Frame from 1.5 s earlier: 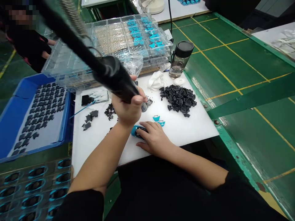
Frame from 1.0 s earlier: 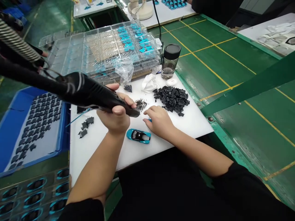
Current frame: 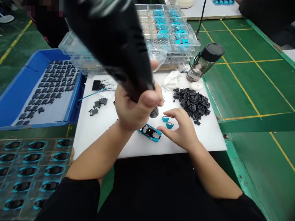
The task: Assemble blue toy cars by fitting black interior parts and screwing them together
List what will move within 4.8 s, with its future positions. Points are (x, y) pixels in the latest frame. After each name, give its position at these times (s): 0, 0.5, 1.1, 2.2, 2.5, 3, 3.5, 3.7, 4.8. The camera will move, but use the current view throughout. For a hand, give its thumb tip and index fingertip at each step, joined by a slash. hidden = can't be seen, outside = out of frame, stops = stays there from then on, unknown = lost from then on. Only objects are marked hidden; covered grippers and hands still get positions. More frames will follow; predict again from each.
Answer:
black electric screwdriver: (119, 46) (152, 62) stops
blue toy car with black interior: (150, 133) (148, 131) (149, 135) (149, 136) (149, 136) (149, 137) (150, 136) (150, 136) (141, 139)
left hand: (157, 90)/(158, 61) (151, 90)/(143, 64) (140, 126)/(141, 129) (143, 129)/(138, 139) (143, 127)/(138, 138) (141, 127)/(137, 139) (131, 126)/(137, 132) (137, 129)/(140, 132) (128, 135)/(133, 132)
right hand: (157, 128)/(163, 116) (144, 136)/(150, 126) (145, 140)/(151, 128) (145, 143)/(150, 128) (145, 142)/(150, 128) (144, 144)/(150, 129) (146, 142)/(151, 128) (147, 141)/(151, 128) (143, 148)/(150, 122)

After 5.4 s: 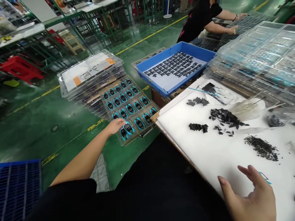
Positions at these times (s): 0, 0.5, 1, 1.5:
left hand: (128, 122)/(126, 124) (131, 125)/(130, 124) (142, 124)/(139, 122) unknown
right hand: (218, 175)/(249, 163) (220, 173)/(249, 163) (222, 173)/(246, 166) (220, 180)/(248, 171)

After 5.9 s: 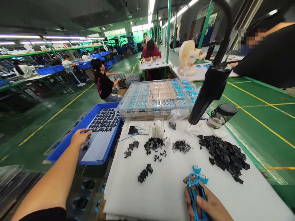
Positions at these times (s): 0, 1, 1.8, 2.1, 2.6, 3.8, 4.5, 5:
blue toy car body shell: hidden (207, 195) (205, 189) (204, 190) (203, 199) (188, 199) (190, 199) (192, 220)
bunch of dark plastic panels: (86, 136) (172, 172) hidden hidden (167, 172) stops
black car interior panel: hidden hidden (189, 185) (189, 188) (189, 193) (188, 198) (188, 198) (192, 220)
left hand: (92, 127)/(90, 130) (173, 179)/(173, 164) (190, 180)/(184, 173) (189, 186)/(184, 184) (183, 203)/(192, 195) (191, 215)/(192, 209) outside/(192, 206) (182, 212)/(182, 183)

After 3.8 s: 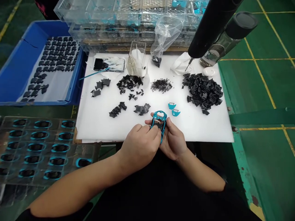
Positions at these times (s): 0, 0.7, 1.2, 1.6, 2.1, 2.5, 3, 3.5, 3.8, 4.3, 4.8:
blue toy car body shell: (158, 126) (159, 126) (156, 138) (153, 135) (153, 136) (151, 136) (151, 136) (151, 137) stops
black car interior panel: (158, 125) (158, 126) (156, 138) (154, 134) (154, 135) (152, 137) (153, 136) (152, 138) stops
left hand: (156, 135)/(159, 132) (154, 141)/(160, 130) (149, 133)/(154, 114) (147, 132)/(150, 116) (146, 136)/(151, 118) (145, 139)/(150, 119) (146, 137)/(150, 118) (146, 139)/(150, 119) (144, 142)/(149, 121) (147, 148)/(156, 124) (145, 142)/(149, 119)
right hand: (166, 116)/(152, 114) (167, 117)/(153, 115) (158, 121)/(146, 126) (155, 138)/(149, 130) (153, 137)/(149, 134) (151, 139)/(151, 140) (153, 137)/(151, 140) (152, 140)/(150, 141) (151, 144)/(150, 147) (153, 147)/(151, 146) (153, 142)/(151, 145)

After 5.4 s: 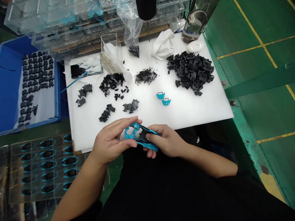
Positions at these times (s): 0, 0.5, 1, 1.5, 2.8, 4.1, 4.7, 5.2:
blue toy car body shell: (142, 136) (142, 138) (142, 140) (140, 141) (141, 131) (140, 127) (148, 130) (149, 129)
black car interior panel: (143, 136) (144, 137) (143, 139) (142, 140) (143, 126) (141, 126) (145, 129) (144, 129)
left hand: (137, 144)/(136, 117) (139, 148)/(140, 120) (139, 153)/(140, 123) (138, 157)/(140, 125) unknown
right hand: (144, 137)/(144, 142) (143, 136)/(145, 144) (144, 136)/(148, 145) (143, 141)/(145, 145) (150, 131)/(146, 124) (144, 125)/(148, 129) (145, 134)/(142, 137) (145, 134)/(145, 137)

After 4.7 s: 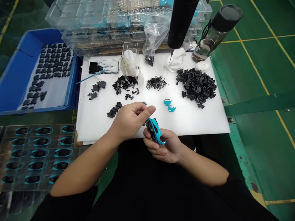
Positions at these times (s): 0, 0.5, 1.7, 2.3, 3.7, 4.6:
blue toy car body shell: (155, 131) (156, 130) (157, 122) (155, 123) (157, 131) (156, 124)
black car interior panel: (152, 130) (151, 129) (157, 120) (156, 122) (157, 130) (156, 124)
small black plastic part: hidden hidden (119, 108) (127, 118) hidden hidden
left hand: (154, 107)/(150, 115) (155, 106)/(146, 119) (123, 108)/(122, 106) (128, 120)/(127, 117) (141, 102)/(143, 100) (125, 90)/(120, 86)
right hand: (152, 133)/(149, 136) (151, 134)/(151, 137) (163, 110)/(150, 117) (160, 111)/(148, 118) (153, 115)/(148, 114) (152, 111)/(150, 113)

